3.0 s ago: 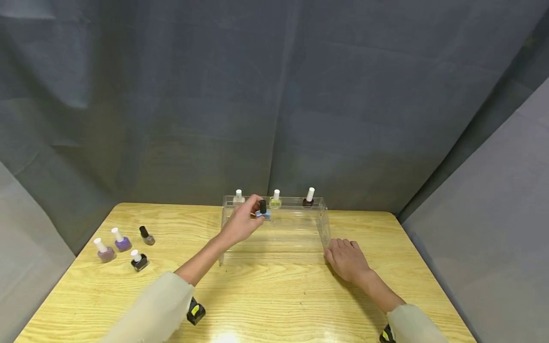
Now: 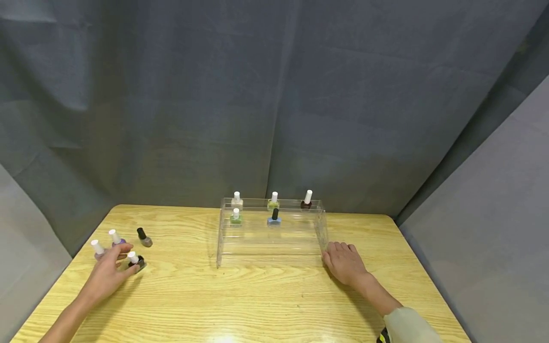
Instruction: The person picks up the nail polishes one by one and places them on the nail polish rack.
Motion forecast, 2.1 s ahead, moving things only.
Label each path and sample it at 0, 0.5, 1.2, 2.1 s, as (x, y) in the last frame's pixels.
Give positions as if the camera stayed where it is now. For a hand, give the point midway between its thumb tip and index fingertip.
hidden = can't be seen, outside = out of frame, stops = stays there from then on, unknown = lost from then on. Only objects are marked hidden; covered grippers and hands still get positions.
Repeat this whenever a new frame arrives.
black nail polish with white cap: (136, 261) (136, 261) (180, 228) (280, 212)
left hand: (149, 254) (149, 258) (191, 227) (287, 211)

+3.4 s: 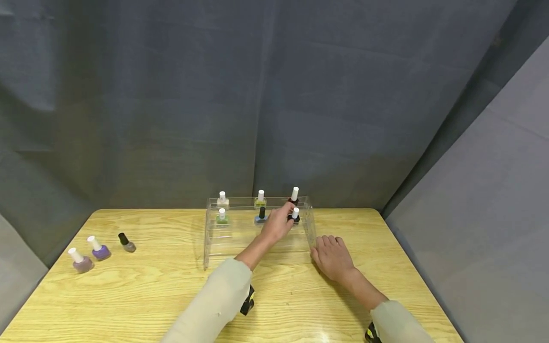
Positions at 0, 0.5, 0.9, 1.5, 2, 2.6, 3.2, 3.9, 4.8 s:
mauve nail polish with white cap: (81, 261) (81, 261) (81, 261) (81, 261) (81, 261) (81, 261) (81, 259) (81, 261) (141, 243)
left hand: (302, 212) (304, 214) (301, 214) (231, 225) (111, 242) (90, 249) (97, 252) (99, 259) (160, 243)

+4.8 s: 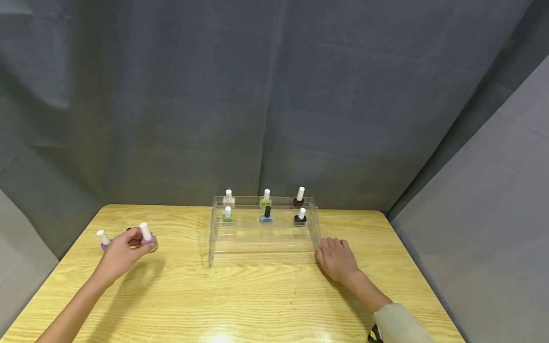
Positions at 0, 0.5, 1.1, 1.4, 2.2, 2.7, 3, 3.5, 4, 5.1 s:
mauve nail polish with white cap: (148, 238) (200, 223) (224, 228) (228, 232) stops
purple nail polish with white cap: (105, 240) (105, 240) (105, 240) (105, 240) (105, 240) (105, 240) (105, 240) (107, 243) (116, 233) (200, 223)
left hand: (166, 239) (214, 226) (237, 229) (240, 231) (235, 231) (158, 217) (124, 229) (127, 238) (130, 227) (216, 218)

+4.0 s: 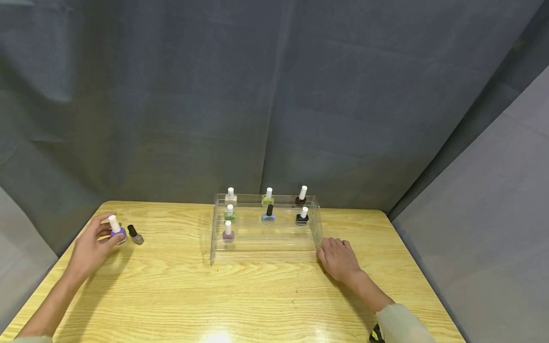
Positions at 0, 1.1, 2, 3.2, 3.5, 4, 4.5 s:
purple nail polish with white cap: (118, 231) (203, 220) (261, 226) (268, 231) stops
left hand: (132, 224) (218, 216) (273, 222) (270, 225) (229, 224) (143, 224) (149, 227)

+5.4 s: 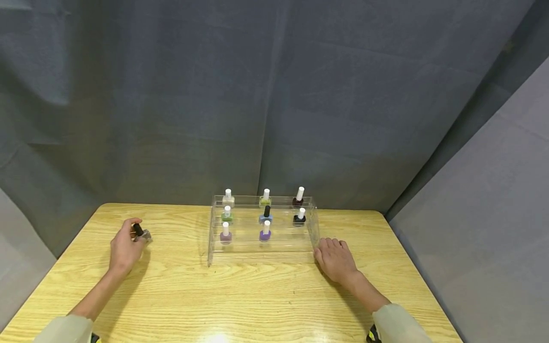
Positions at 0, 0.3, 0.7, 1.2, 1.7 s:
gray nail polish with black cap: (142, 233) (161, 223) (193, 214) (230, 210) (273, 220)
left hand: (155, 227) (172, 217) (202, 210) (238, 206) (281, 217)

